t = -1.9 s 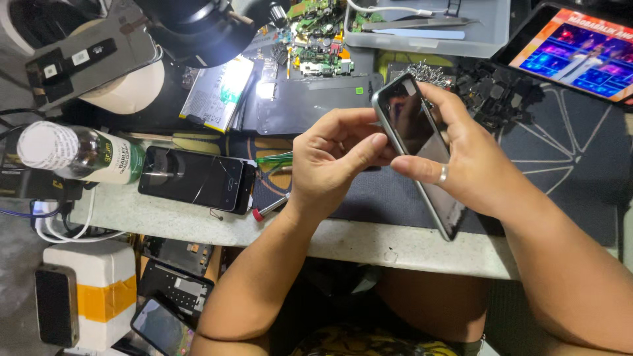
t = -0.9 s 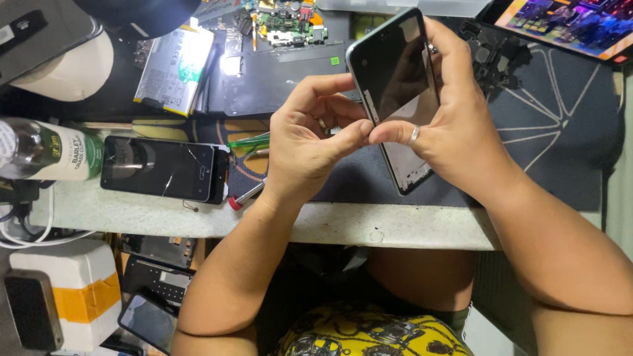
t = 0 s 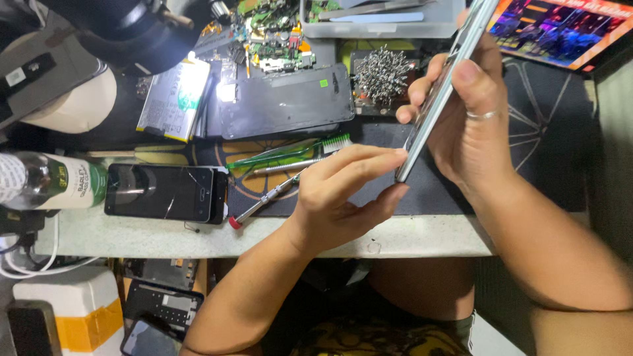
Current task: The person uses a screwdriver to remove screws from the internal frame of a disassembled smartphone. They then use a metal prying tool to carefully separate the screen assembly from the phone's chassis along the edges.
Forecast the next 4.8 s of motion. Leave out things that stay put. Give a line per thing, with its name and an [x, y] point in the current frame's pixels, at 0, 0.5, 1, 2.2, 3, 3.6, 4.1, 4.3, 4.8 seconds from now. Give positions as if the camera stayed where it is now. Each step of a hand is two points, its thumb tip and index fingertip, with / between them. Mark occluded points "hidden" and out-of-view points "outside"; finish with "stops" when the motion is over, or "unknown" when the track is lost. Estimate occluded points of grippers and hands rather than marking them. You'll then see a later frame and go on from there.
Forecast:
pale blue smartphone chassis: [445, 84] [438, 88] [445, 85] [427, 108] [430, 116] [386, 129] [381, 122] [359, 129] [356, 204]
silver metal prying knife: [294, 165] [294, 165] [294, 165] [294, 165] [287, 167] [216, 152] [287, 248] [259, 254] [277, 257]
left hand: [399, 187]/[398, 157] [385, 175]/[390, 154] [384, 177]/[389, 155] [387, 178]/[385, 165] [246, 179]/[254, 172] [219, 162]/[217, 147] [349, 244]/[325, 232] [315, 218]/[301, 217] [336, 237]/[329, 233]
right hand: [465, 70]/[466, 30] [460, 73]/[465, 35] [457, 79]/[488, 30] [421, 124]/[442, 99] [472, 89]/[428, 113] [397, 109]/[376, 66] [382, 120]/[390, 80] [387, 111]/[371, 85] [385, 203]/[366, 181]

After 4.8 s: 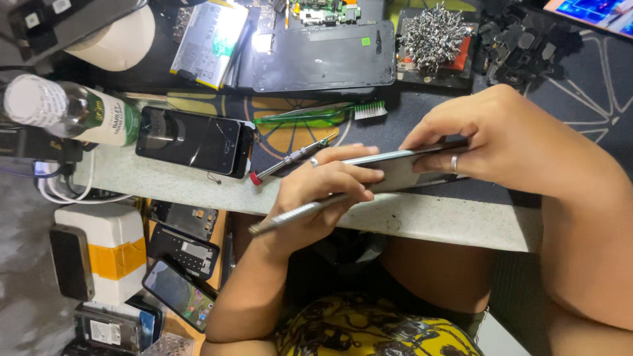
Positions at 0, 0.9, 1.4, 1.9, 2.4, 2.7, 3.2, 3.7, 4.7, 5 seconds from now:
pale blue smartphone chassis: [396, 168] [408, 149] [410, 149] [410, 149] [409, 148] [407, 149] [408, 154] [407, 157] [421, 147] [427, 99]
silver metal prying knife: [305, 210] [294, 226] [285, 205] [290, 192] [313, 229] [324, 239] [286, 184] [283, 172] [272, 206] [252, 157]
left hand: [369, 199]/[363, 194] [355, 184]/[324, 178] [357, 175]/[326, 164] [361, 170]/[337, 158] [369, 171]/[348, 166] [371, 179]/[345, 182] [359, 171]/[333, 158] [359, 166]/[331, 155] [343, 182]/[307, 171] [323, 165]/[324, 145]
right hand: [427, 172]/[411, 145] [412, 161]/[406, 145] [412, 154]/[405, 142] [412, 156]/[405, 144] [414, 155]/[407, 143] [414, 155]/[407, 143] [420, 162]/[406, 151] [413, 163]/[404, 151] [417, 144]/[424, 127] [463, 68]/[449, 64]

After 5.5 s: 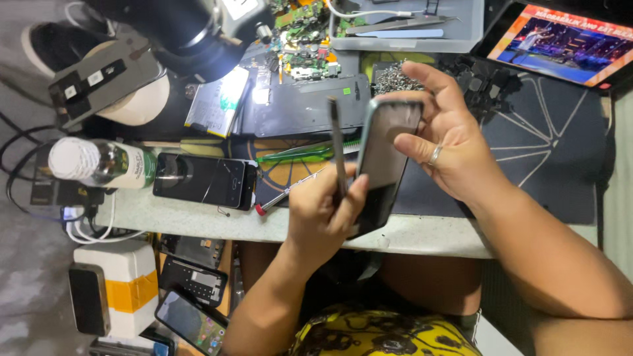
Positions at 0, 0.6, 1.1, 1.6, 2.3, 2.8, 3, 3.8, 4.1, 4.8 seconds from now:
pale blue smartphone chassis: [382, 166] [413, 158] [417, 161] [380, 169] [381, 165] [390, 164] [403, 148] [410, 143] [412, 143] [386, 169]
silver metal prying knife: [339, 158] [409, 144] [366, 135] [304, 211] [318, 209] [346, 197] [353, 187] [361, 181] [373, 189] [417, 218]
left hand: [363, 182]/[360, 178] [400, 177]/[397, 164] [400, 168]/[393, 150] [345, 190]/[339, 175] [360, 189]/[341, 178] [391, 173]/[373, 159] [401, 162]/[382, 149] [405, 156]/[387, 143] [412, 154]/[394, 146] [415, 165]/[412, 177]
right hand: [410, 148]/[416, 93] [435, 153]/[431, 137] [440, 150]/[433, 139] [422, 144]/[415, 140] [409, 154]/[409, 139] [407, 159]/[404, 145] [405, 162]/[403, 147] [412, 163]/[400, 149] [413, 159]/[403, 153] [410, 161]/[401, 155]

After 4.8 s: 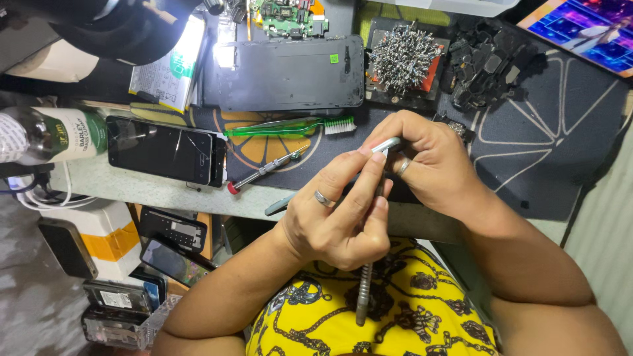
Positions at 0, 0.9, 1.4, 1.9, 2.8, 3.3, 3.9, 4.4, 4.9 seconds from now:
pale blue smartphone chassis: [348, 173] [343, 178] [379, 154] [366, 155] [360, 180] [348, 189] [340, 199] [333, 209] [328, 210]
silver metal prying knife: [370, 252] [359, 249] [332, 236] [348, 253] [339, 267] [332, 274] [302, 287] [300, 291] [284, 300]
left hand: [379, 181]/[371, 202] [377, 181]/[367, 199] [378, 178]/[359, 183] [372, 190]/[354, 203] [354, 208]/[338, 232] [355, 228]/[351, 223] [333, 232]/[319, 237] [331, 239]/[318, 244] [312, 243]/[295, 256]
right hand: [380, 156]/[371, 150] [382, 163]/[370, 153] [381, 161]/[370, 155] [380, 164]/[369, 153] [370, 182]/[369, 171] [367, 190]/[366, 186] [366, 194]/[362, 187] [340, 208]/[345, 203] [342, 203]/[348, 199]

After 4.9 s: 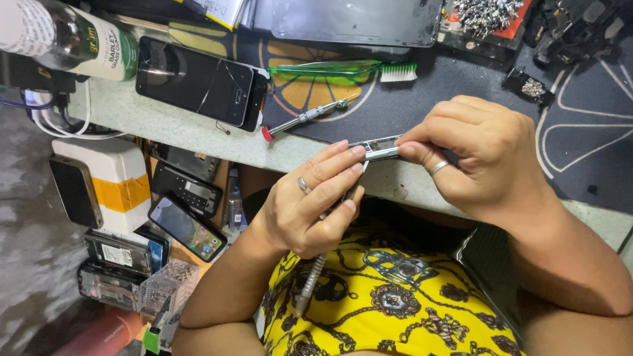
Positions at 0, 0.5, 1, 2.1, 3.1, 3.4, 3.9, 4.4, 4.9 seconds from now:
pale blue smartphone chassis: [388, 150] [387, 149] [385, 144] [411, 136] [403, 131] [398, 130] stops
silver metal prying knife: [326, 249] [321, 243] [330, 238] [360, 239] [317, 219] [320, 224] [326, 226] [344, 222] [341, 228]
left hand: [363, 189]/[346, 198] [360, 187]/[351, 187] [377, 172]/[362, 180] [390, 167]/[376, 186] [365, 168]/[347, 177] [369, 184]/[330, 190] [376, 177]/[343, 179] [379, 173]/[348, 188] [375, 169]/[347, 189]
right hand: [402, 146]/[410, 142] [402, 145]/[408, 141] [390, 149]/[389, 136] [423, 140]/[437, 136] [410, 136]/[413, 131] [411, 131]/[412, 129] [410, 137]/[414, 134] [406, 137]/[416, 139] [407, 133]/[423, 138]

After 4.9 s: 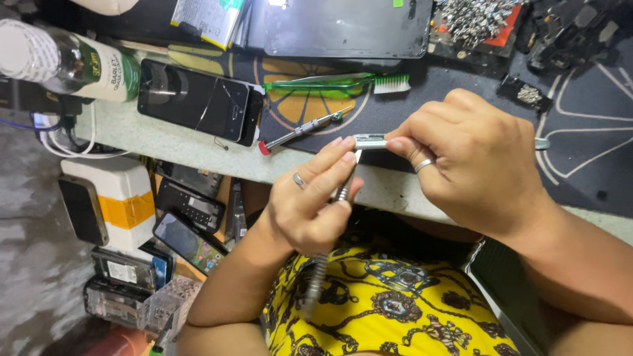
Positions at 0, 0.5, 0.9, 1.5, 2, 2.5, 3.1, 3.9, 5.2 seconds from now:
pale blue smartphone chassis: [383, 142] [449, 145] [513, 140] [506, 150] [504, 153] [505, 156] [505, 157] [511, 159] [446, 171]
silver metal prying knife: [329, 235] [336, 231] [328, 230] [344, 232] [336, 240] [327, 243] [308, 237] [284, 198] [353, 335]
left hand: [362, 177]/[334, 197] [362, 175]/[337, 202] [362, 173]/[333, 196] [366, 168]/[350, 199] [367, 176]/[347, 197] [367, 175]/[350, 193] [364, 180]/[340, 190] [354, 175]/[331, 169] [445, 227]/[442, 231]
right hand: [391, 142]/[406, 146] [389, 162]/[392, 116] [369, 146]/[380, 144] [372, 150]/[387, 148] [374, 146]/[387, 148] [375, 145]/[388, 149] [374, 147]/[388, 152] [378, 147]/[393, 153] [463, 167]/[444, 144]

